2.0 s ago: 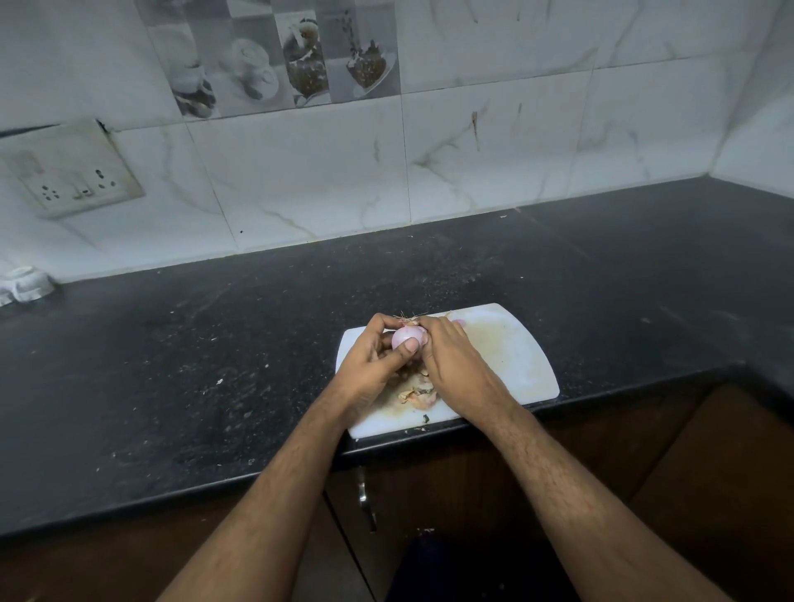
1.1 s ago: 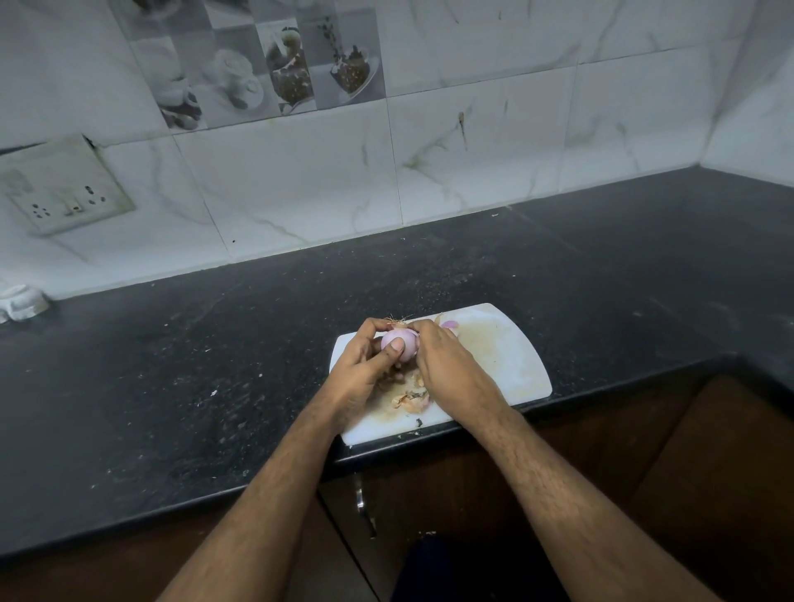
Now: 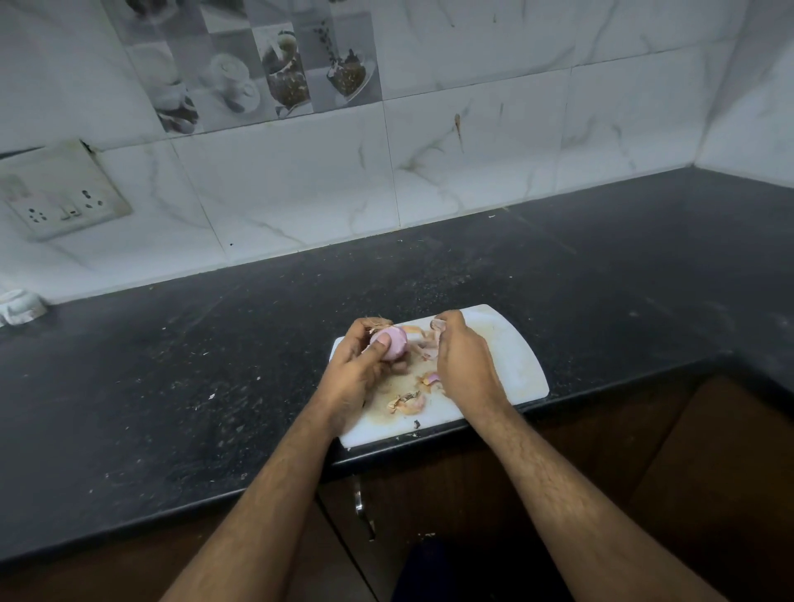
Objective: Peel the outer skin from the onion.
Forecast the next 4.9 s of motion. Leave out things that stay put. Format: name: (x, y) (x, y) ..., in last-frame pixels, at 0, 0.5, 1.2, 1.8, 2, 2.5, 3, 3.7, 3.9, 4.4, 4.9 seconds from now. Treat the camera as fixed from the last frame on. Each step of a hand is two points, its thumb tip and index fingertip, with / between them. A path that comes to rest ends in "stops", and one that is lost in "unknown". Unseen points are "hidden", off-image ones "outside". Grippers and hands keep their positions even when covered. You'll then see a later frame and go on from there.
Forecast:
small red onion: (390, 343) (398, 341) (396, 339) (397, 347) (395, 348) (395, 349) (401, 351) (400, 357) (402, 361) (384, 349) (385, 352)
left hand: (390, 337)/(397, 331) (391, 334)/(399, 337) (387, 340)/(400, 333) (400, 345)/(404, 333) (400, 346)/(402, 332) (387, 348)/(402, 338) (404, 346)/(404, 334) (404, 357)/(406, 343) (402, 360)/(411, 347) (374, 347)/(383, 336) (387, 334)/(387, 335)
right hand: (448, 331)/(437, 320) (409, 333)/(416, 310) (397, 346)/(406, 315) (410, 342)/(409, 320) (410, 352)/(408, 339) (449, 328)/(439, 324) (413, 340)/(407, 320) (426, 339)/(422, 329) (435, 332)/(427, 329) (429, 335)/(421, 316) (400, 352)/(406, 344)

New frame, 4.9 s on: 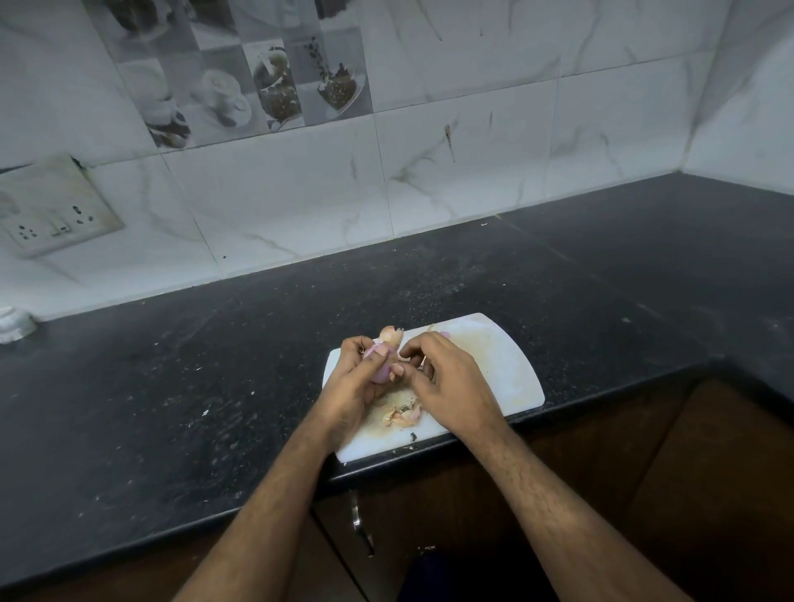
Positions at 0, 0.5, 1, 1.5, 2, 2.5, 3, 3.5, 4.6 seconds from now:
small red onion: (380, 364) (388, 359) (394, 364) (401, 369) (400, 370) (394, 356) (397, 361) (385, 358) (400, 367)
left hand: (382, 346)/(382, 347) (404, 368)/(386, 349) (407, 380)/(390, 352) (410, 371)/(402, 359) (400, 366)/(408, 356) (382, 347)/(403, 344) (386, 348)/(408, 352) (376, 340)/(404, 355) (399, 344)/(405, 358)
right hand: (395, 364)/(401, 356) (404, 364)/(404, 357) (420, 350)/(418, 354) (436, 347)/(430, 349) (446, 332)/(448, 325) (419, 338)/(418, 326) (425, 339)/(432, 348) (445, 346)/(440, 345) (414, 360)/(414, 362)

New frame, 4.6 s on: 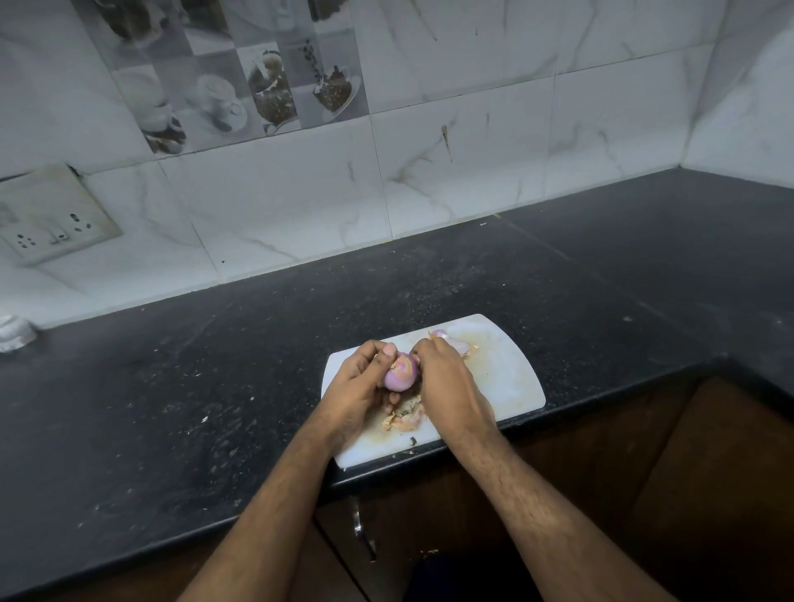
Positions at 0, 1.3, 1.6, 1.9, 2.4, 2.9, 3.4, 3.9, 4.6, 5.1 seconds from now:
left hand: (397, 348)/(404, 361) (371, 335)/(404, 365) (392, 347)/(414, 367) (397, 349)/(410, 368) (391, 349)/(415, 370) (392, 352)/(403, 378) (387, 349)/(400, 381) (389, 348)/(406, 383) (423, 362)/(408, 349) (396, 352)/(411, 350)
right hand: (413, 363)/(413, 365) (405, 356)/(406, 353) (405, 362)/(405, 359) (407, 357)/(409, 364) (411, 364)/(408, 372) (411, 358)/(409, 373) (421, 345)/(415, 338) (418, 359)/(414, 366) (429, 341)/(424, 354) (416, 359)/(412, 349)

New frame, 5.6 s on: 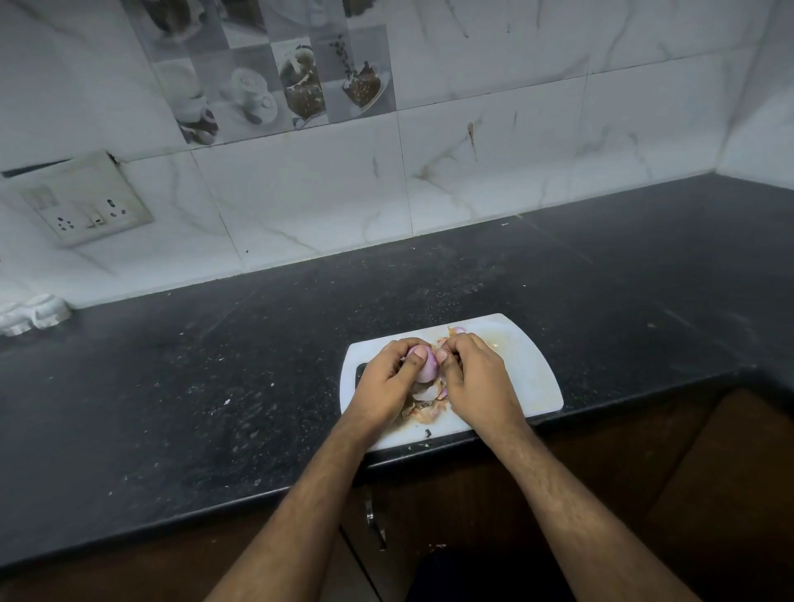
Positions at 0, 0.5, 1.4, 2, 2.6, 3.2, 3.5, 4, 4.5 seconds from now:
left hand: (425, 344)/(434, 347) (402, 346)/(422, 347) (414, 335)/(423, 347) (411, 341)/(420, 359) (407, 339)/(423, 355) (409, 342)/(429, 354) (407, 346)/(426, 349) (412, 347)/(424, 336) (408, 337)/(426, 343)
right hand: (443, 347)/(443, 355) (464, 340)/(455, 330) (430, 362)/(425, 350) (430, 366)/(429, 353) (439, 352)/(429, 351) (437, 351)/(435, 354) (440, 347)/(441, 353) (464, 349)/(453, 331) (435, 357)/(431, 343)

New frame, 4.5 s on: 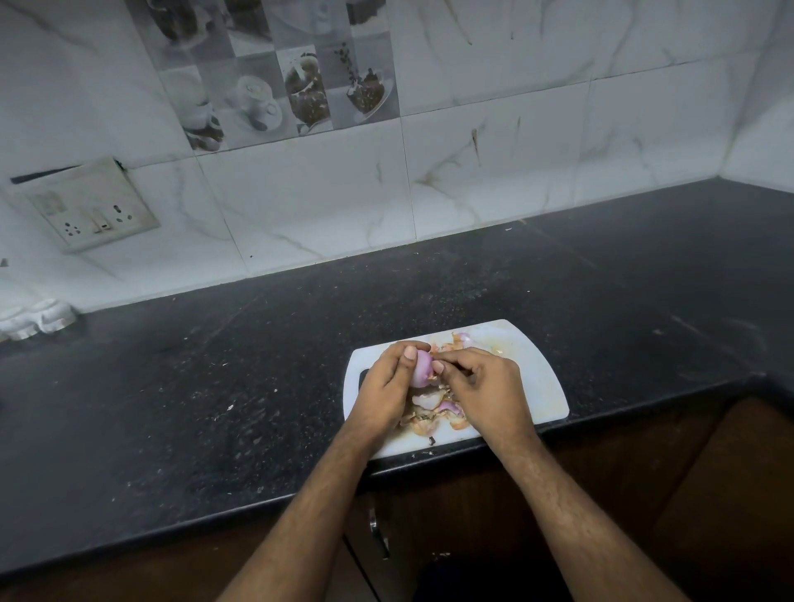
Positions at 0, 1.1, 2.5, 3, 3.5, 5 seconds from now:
left hand: (412, 344)/(430, 350) (411, 344)/(431, 346) (424, 352)/(427, 346) (419, 353)/(428, 345) (428, 368)/(437, 352) (434, 384)/(428, 357)
right hand: (439, 363)/(435, 350) (436, 364)/(435, 353) (437, 366)/(436, 363) (445, 362)/(444, 361) (448, 355)/(447, 353) (452, 355)/(452, 349)

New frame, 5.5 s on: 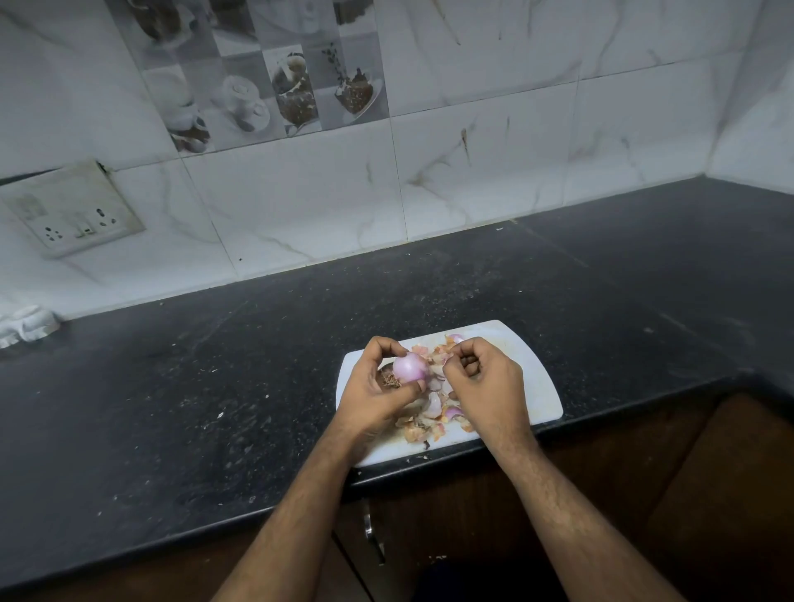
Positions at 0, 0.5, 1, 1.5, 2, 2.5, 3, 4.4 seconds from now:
left hand: (425, 388)/(408, 360) (425, 391)/(408, 360) (430, 398)/(409, 361) (436, 394)/(420, 358) (431, 379)/(419, 346) (428, 382)/(420, 348) (430, 383)/(423, 351) (434, 376)/(429, 346)
right hand: (450, 359)/(450, 358) (437, 351)/(453, 344) (426, 367)/(427, 363) (444, 350)/(446, 355) (435, 362)/(433, 354) (441, 362)/(435, 353) (436, 364)/(436, 362) (438, 359)/(436, 367)

